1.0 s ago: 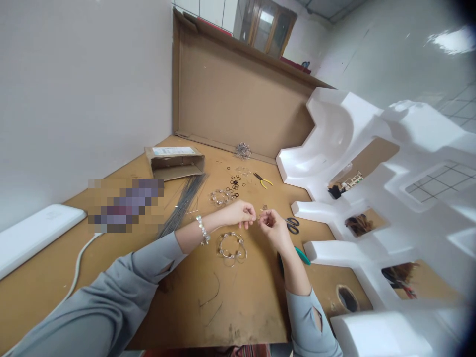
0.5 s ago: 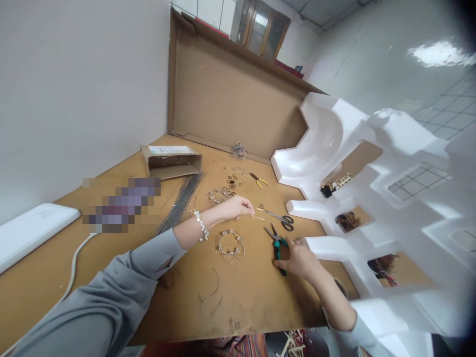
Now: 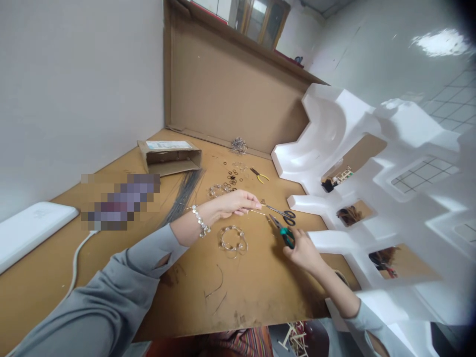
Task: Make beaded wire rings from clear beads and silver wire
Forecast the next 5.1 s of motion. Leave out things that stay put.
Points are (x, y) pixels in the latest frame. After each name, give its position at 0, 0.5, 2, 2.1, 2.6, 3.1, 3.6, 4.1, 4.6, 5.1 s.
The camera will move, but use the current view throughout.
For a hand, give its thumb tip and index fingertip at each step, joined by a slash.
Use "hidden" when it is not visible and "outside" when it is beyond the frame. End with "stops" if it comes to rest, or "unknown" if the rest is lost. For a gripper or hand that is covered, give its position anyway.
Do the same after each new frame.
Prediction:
green-handled needle-nose pliers: (285, 234) (300, 232) (301, 225) (300, 225) (299, 224) (299, 224) (298, 224) (305, 225) (308, 228) (299, 226)
short silver wire piece: (263, 206) (265, 210) (266, 220) (265, 220) (265, 220) (264, 220) (264, 221) (272, 219) (268, 215) (264, 217)
left hand: (262, 208)/(257, 209) (263, 208)/(258, 209) (267, 218)/(259, 218) (267, 218)/(259, 218) (267, 219)/(259, 218) (267, 220)/(258, 219) (266, 220)/(258, 219) (272, 216)/(267, 219) (266, 216)/(256, 221) (265, 213)/(254, 220)
right hand: (288, 247)/(287, 230) (299, 241)/(299, 230) (308, 223)/(305, 215) (308, 222)/(305, 215) (306, 222)/(303, 213) (305, 221)/(302, 212) (306, 222)/(302, 213) (320, 236)/(317, 235) (323, 241)/(318, 237) (309, 227)/(305, 214)

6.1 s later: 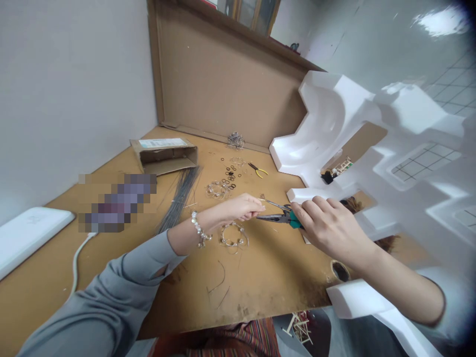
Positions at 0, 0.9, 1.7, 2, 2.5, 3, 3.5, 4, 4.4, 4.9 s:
green-handled needle-nose pliers: (292, 219) (299, 224) (268, 230) (269, 229) (278, 227) stops
wire ring with clear beads: (233, 235) (233, 235) (233, 235) (233, 235) (233, 235) (233, 235) (233, 242) stops
short silver wire piece: (258, 215) (268, 219) (262, 202) (265, 208) (246, 218) (247, 220) (246, 223) (242, 226) stops
left hand: (267, 211)/(254, 216) (269, 213)/(256, 221) (261, 200)/(251, 208) (262, 209)/(249, 214) (245, 221)/(240, 226) (244, 221)/(236, 223) (229, 230)/(228, 231) (232, 232)/(235, 230) stops
right hand: (305, 218)/(296, 208) (312, 236)/(311, 234) (269, 237)/(267, 225) (270, 228)/(269, 220) (249, 216)/(245, 223) (250, 219)/(249, 221) (247, 217)/(248, 221) (243, 222)/(245, 224) (241, 227)/(242, 229) (243, 225)/(243, 228)

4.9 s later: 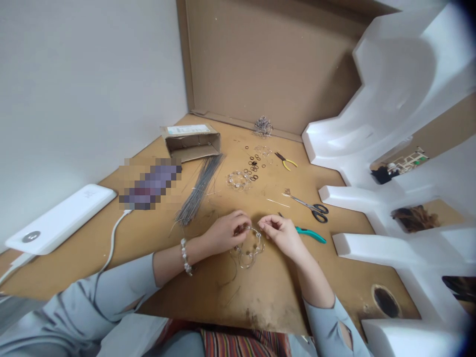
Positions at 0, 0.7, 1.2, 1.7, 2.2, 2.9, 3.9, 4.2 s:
wire ring with clear beads: (248, 245) (255, 241) (251, 232) (255, 229) (257, 225) (258, 230) (257, 236) (258, 236)
left hand: (246, 232)/(252, 229) (267, 227)/(266, 221) (259, 209)/(255, 210) (257, 207)/(253, 208) (257, 207)/(254, 209) (258, 211)/(256, 212) (259, 224)/(255, 231) (257, 225)/(255, 230)
right hand: (260, 224)/(260, 227) (264, 222)/(265, 223) (258, 239)/(265, 227) (264, 229)/(269, 222) (269, 221)/(268, 221) (270, 228)/(265, 223) (270, 231)/(260, 228) (269, 231)/(260, 225)

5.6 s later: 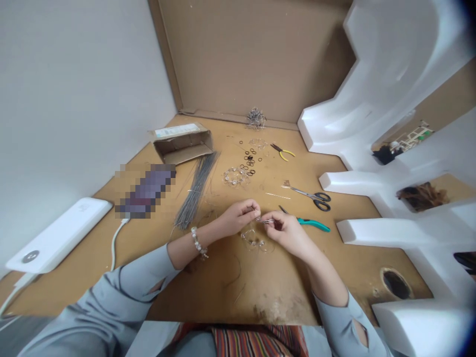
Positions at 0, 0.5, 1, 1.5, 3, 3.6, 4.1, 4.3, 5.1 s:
green-handled needle-nose pliers: (303, 222) (303, 222) (303, 222) (303, 222) (307, 257) (308, 258) (306, 263) (306, 263) (309, 226)
wire ring with clear beads: (255, 234) (255, 234) (252, 234) (252, 241) (256, 254) (254, 255) (254, 259) (255, 256) (258, 252)
left hand: (260, 213)/(258, 216) (260, 210)/(259, 215) (260, 210)/(258, 214) (262, 215)/(260, 219) (269, 230)/(265, 234) (269, 233)/(264, 237) (270, 235)/(265, 239) (269, 232)/(265, 236) (274, 231)/(268, 232)
right hand: (267, 228)/(261, 224) (263, 225)/(263, 222) (259, 226)/(261, 224) (263, 236)/(264, 227) (326, 278)/(306, 256) (340, 280)/(307, 254) (337, 285)/(305, 261) (334, 287)/(306, 263) (301, 246)/(301, 231)

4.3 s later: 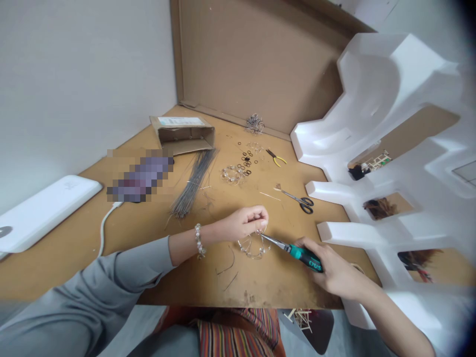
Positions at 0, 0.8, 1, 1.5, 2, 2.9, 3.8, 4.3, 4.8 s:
green-handled needle-nose pliers: (295, 252) (300, 221) (276, 213) (273, 214) (284, 210) (302, 216) (303, 215) (295, 246) (293, 244)
wire ring with clear beads: (254, 244) (255, 241) (254, 237) (254, 236) (259, 237) (261, 233) (260, 231) stops
right hand: (315, 271)/(294, 252) (292, 237)/(292, 226) (266, 231)/(270, 220) (264, 225)/(267, 222) (271, 222)/(273, 214) (280, 224)/(284, 216) (285, 225)/(288, 214) (302, 264)/(302, 240) (299, 261)/(301, 238)

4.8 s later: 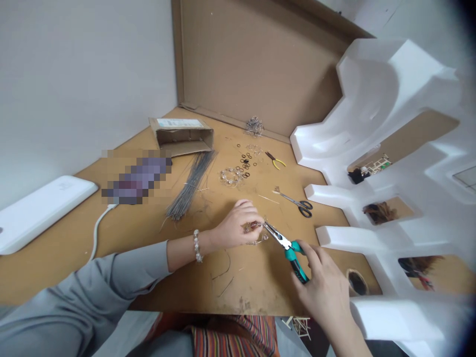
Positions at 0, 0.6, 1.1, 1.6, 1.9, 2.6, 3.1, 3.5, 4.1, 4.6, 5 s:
green-handled needle-nose pliers: (290, 249) (291, 250) (291, 250) (294, 254) (299, 238) (301, 228) stops
wire ring with clear beads: (257, 233) (257, 235) (257, 233) (256, 224) (260, 227) (261, 229) (261, 224) (259, 228) (258, 234) (255, 237) (254, 238)
left hand: (260, 226)/(259, 231) (261, 227)/(261, 231) (261, 226)/(262, 230) (259, 214)/(261, 218) (262, 217)/(262, 221) (265, 224)/(263, 225) (259, 222)/(262, 220) (258, 221)/(260, 221) (260, 219)/(263, 212) (256, 217)/(257, 218) (254, 219)/(257, 215)
right hand: (297, 266)/(299, 243) (299, 266)/(297, 244) (300, 266)/(297, 247) (302, 272)/(298, 250) (292, 248)/(298, 239) (272, 240)/(279, 217) (268, 213)/(266, 210) (268, 215)/(268, 216) (264, 218)/(263, 219) (262, 226)/(259, 221) (261, 227)/(256, 226)

